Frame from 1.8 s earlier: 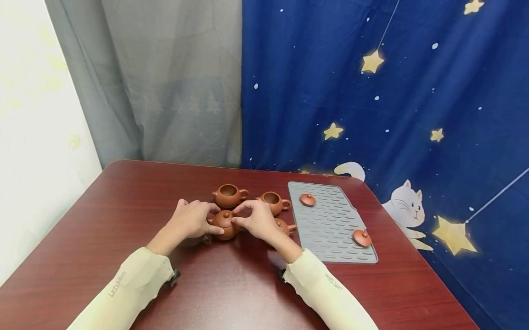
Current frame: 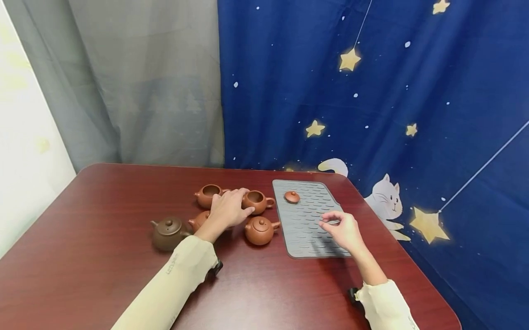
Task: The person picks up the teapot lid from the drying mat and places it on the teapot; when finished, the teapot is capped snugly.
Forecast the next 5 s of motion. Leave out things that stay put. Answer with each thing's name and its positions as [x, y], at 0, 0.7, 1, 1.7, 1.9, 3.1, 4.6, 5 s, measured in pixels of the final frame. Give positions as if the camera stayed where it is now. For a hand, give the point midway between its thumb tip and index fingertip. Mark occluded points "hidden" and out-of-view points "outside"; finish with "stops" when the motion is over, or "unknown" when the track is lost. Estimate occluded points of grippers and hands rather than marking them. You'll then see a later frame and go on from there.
reddish-brown clay teapot lid: [344, 232] [344, 231] [345, 232] [344, 231] [341, 232] [316, 221] [282, 205] [276, 202]
right hand: [317, 221] [340, 227] [342, 229] [341, 230] [339, 230] [313, 217] [281, 204] [275, 200]

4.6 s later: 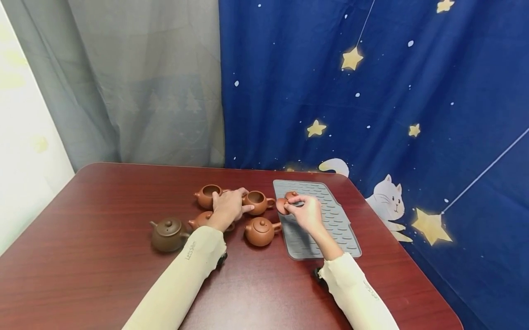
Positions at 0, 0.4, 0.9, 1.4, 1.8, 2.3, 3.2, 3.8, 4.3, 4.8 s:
reddish-brown clay teapot lid: [283, 206] [277, 203] [269, 199] [260, 194] [256, 194] stops
left hand: [246, 200] [246, 200] [246, 200] [246, 200] [246, 200] [245, 200] [240, 195] [210, 185] [199, 189] [201, 193]
right hand: [282, 204] [276, 200] [266, 197] [258, 193] [255, 193] [253, 194] [263, 196] [281, 189] [288, 192] [289, 195]

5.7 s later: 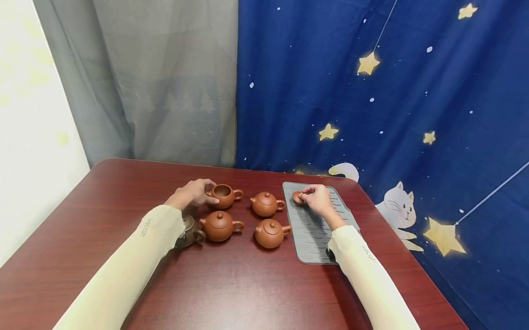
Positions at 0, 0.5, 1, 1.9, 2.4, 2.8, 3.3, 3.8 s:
reddish-brown clay teapot lid: [299, 197] [291, 194] [282, 188] [259, 183] [246, 184] [236, 185] [229, 186] [223, 188]
right hand: [295, 195] [288, 190] [280, 184] [256, 181] [244, 181] [234, 183] [226, 184] [220, 185]

